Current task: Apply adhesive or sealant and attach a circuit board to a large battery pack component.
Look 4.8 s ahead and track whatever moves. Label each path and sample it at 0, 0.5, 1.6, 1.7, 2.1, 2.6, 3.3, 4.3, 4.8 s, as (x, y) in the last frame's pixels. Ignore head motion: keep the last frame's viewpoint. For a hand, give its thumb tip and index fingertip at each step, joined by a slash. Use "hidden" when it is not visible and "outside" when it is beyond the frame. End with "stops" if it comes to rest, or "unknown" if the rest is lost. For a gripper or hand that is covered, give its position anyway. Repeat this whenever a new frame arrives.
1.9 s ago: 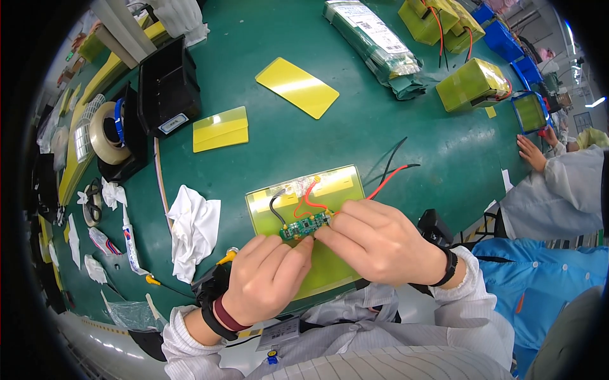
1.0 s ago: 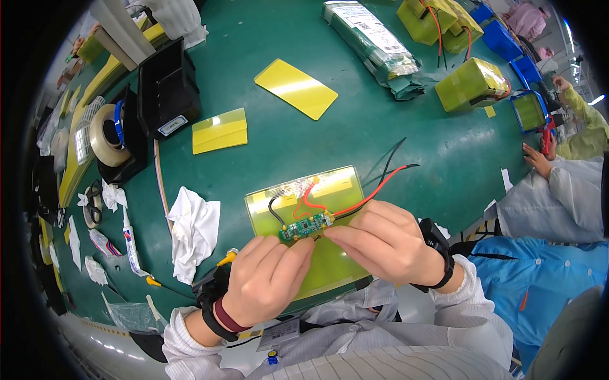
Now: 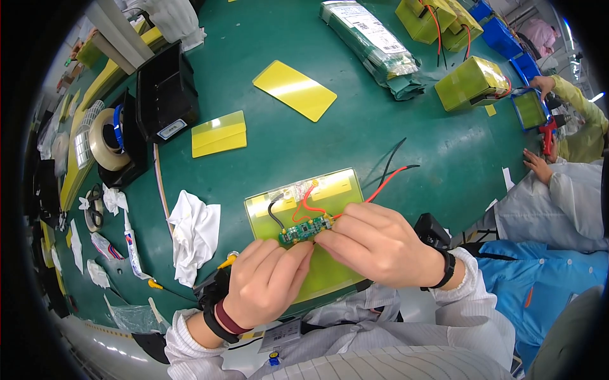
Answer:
left hand: (303, 253)/(304, 244) (303, 253)/(303, 244) (303, 251)/(303, 242) (302, 252)/(303, 244) (302, 252)/(302, 245) (302, 251)/(302, 244) (302, 254)/(303, 244) (293, 255)/(293, 239) (295, 255)/(295, 239)
right hand: (334, 247)/(327, 234) (341, 255)/(333, 238) (348, 249)/(336, 227) (347, 250)/(334, 228) (341, 252)/(330, 231) (335, 248)/(325, 231) (345, 251)/(335, 232) (336, 254)/(325, 238) (344, 262)/(324, 241)

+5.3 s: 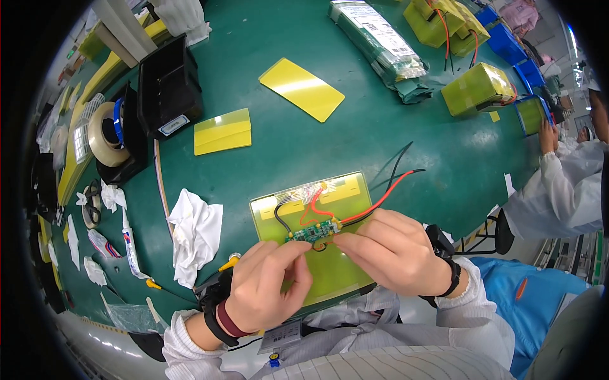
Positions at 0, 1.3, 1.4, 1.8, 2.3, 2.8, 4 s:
right hand: (359, 259)/(345, 233) (351, 246)/(350, 233) (355, 243)/(354, 231) (401, 234)/(404, 227) (388, 240)/(391, 232) (333, 246)/(333, 237) (342, 248)/(340, 236)

